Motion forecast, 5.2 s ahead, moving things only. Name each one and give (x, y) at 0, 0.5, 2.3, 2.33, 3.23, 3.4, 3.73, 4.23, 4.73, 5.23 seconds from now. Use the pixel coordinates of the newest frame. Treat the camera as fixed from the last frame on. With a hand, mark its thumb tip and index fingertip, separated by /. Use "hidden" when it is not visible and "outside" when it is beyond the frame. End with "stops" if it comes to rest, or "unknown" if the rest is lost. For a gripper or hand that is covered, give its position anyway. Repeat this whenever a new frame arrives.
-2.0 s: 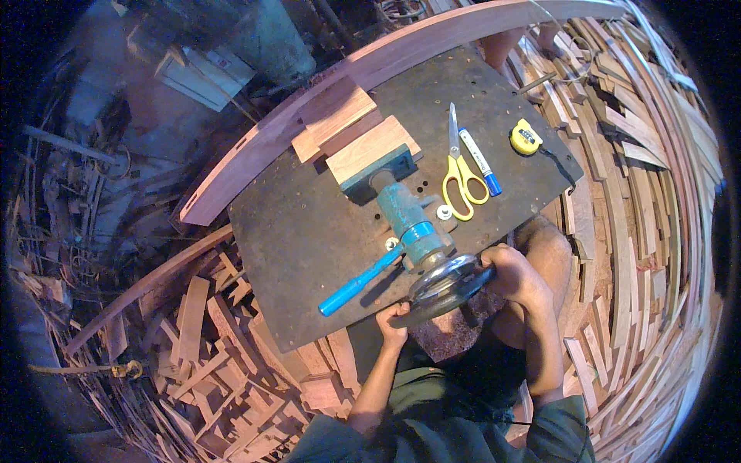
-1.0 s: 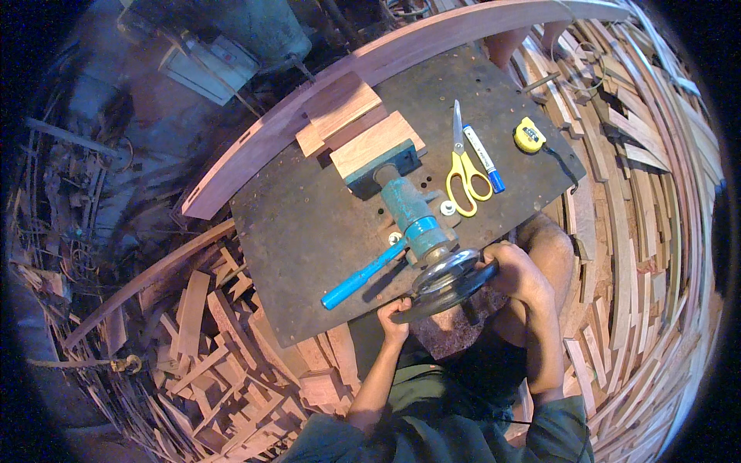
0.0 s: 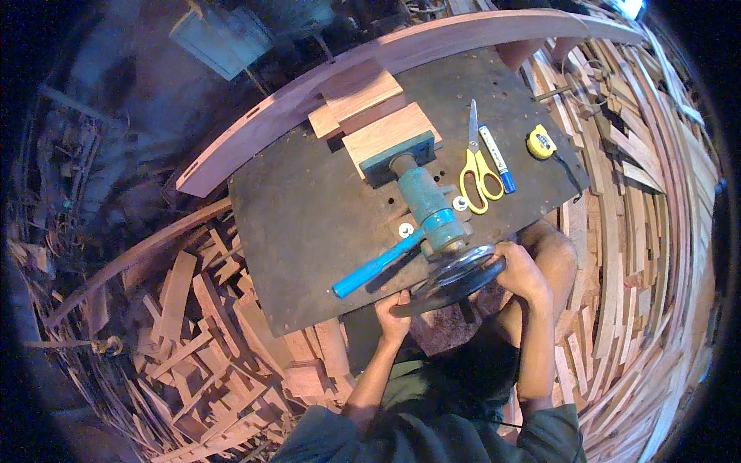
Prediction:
left hand: (407, 291)/(400, 310) (407, 293)/(404, 303) (408, 298)/(406, 307) (408, 299)/(406, 307) (419, 297)/(415, 294) (416, 295)/(412, 293) (411, 292)/(411, 301) (409, 291)/(407, 302) (409, 292)/(407, 305) (411, 291)/(405, 309)
right hand: (489, 264)/(497, 265) (490, 274)/(489, 265) (497, 278)/(490, 266) (497, 278)/(490, 266) (497, 267)/(491, 260) (498, 268)/(493, 262) (494, 268)/(489, 262) (484, 265)/(496, 268) (486, 267)/(495, 268) (496, 267)/(494, 264)

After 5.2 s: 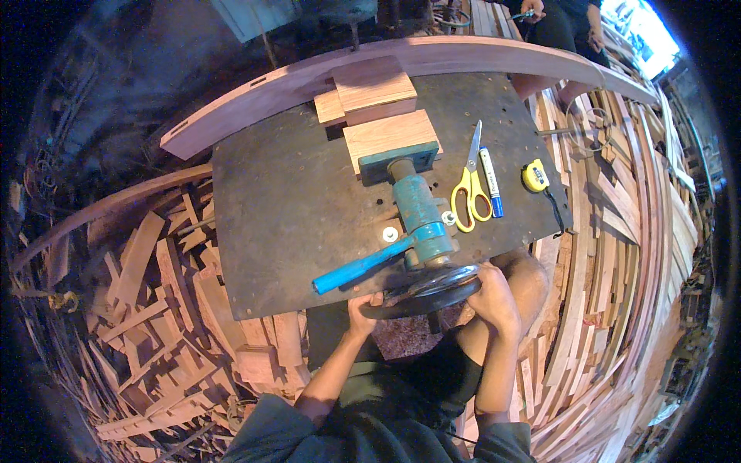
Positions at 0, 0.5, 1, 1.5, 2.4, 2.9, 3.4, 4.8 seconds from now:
left hand: (380, 293)/(371, 311) (378, 294)/(372, 307) (376, 293)/(375, 302) (371, 294)/(366, 304) (377, 290)/(379, 301) stops

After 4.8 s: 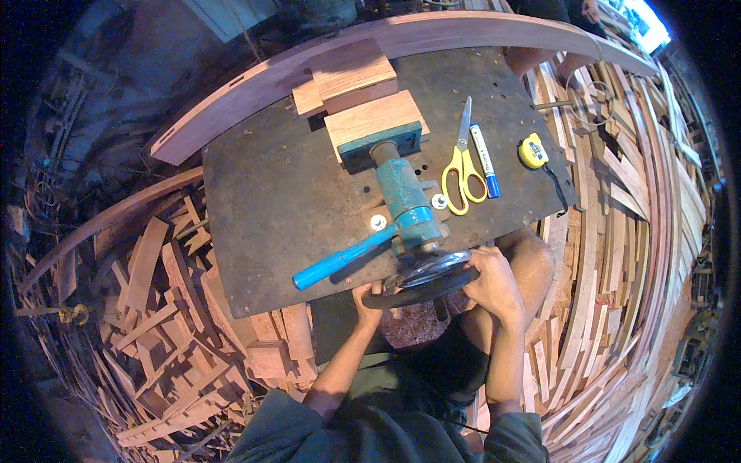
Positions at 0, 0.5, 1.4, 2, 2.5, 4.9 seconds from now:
right hand: (469, 278)/(469, 269) (466, 262)/(478, 265) (467, 257)/(484, 265) (473, 258)/(479, 261) (477, 263)/(476, 260) (471, 261)/(481, 267)

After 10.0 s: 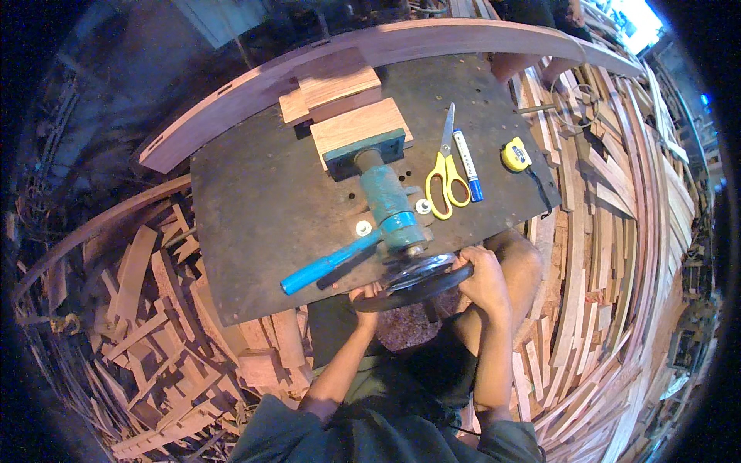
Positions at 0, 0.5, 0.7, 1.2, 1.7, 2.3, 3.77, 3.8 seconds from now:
right hand: (456, 264)/(464, 270) (454, 268)/(465, 271) (456, 263)/(466, 270) (455, 261)/(466, 269) (456, 262)/(467, 269) (456, 261)/(466, 269) (451, 277)/(453, 269) (450, 278)/(449, 269)

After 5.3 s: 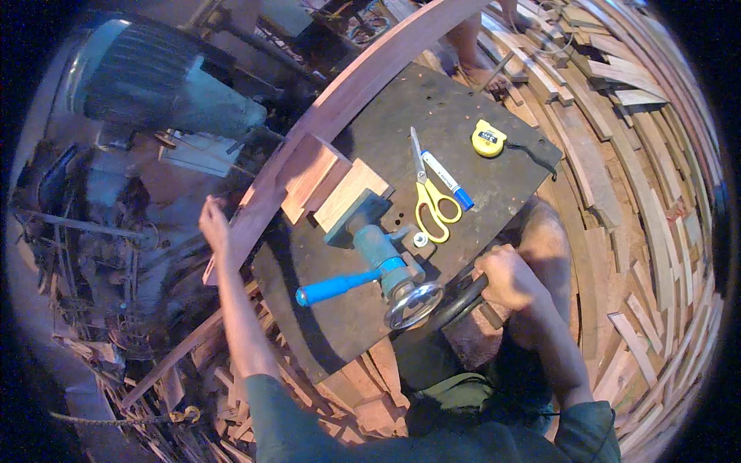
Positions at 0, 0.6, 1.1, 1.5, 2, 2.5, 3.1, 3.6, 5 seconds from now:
long wooden plank with mortise slots: (318, 125) (329, 123) (327, 127) (333, 126) (333, 127) (332, 125) (330, 125) (306, 156) (322, 148)
black handwheel: (452, 309) (473, 317) (484, 317) (479, 315) (475, 312) (476, 315) (474, 317) (479, 318) hidden
left hand: (212, 196)/(225, 202) (222, 209)/(236, 222) (181, 203)/(191, 199) (217, 202)/(236, 213) (215, 205)/(235, 219) (216, 204)/(235, 219) (215, 206)/(233, 217) (205, 234)/(221, 244) (199, 248)/(217, 261)
right hand: (488, 287)/(486, 277) (499, 285)/(497, 281) (496, 286)/(499, 283) (494, 292)/(496, 284) (492, 297)/(496, 283) (493, 290)/(495, 284) (489, 291)/(494, 284) (489, 291)/(497, 285) (300, 316)/(318, 319)

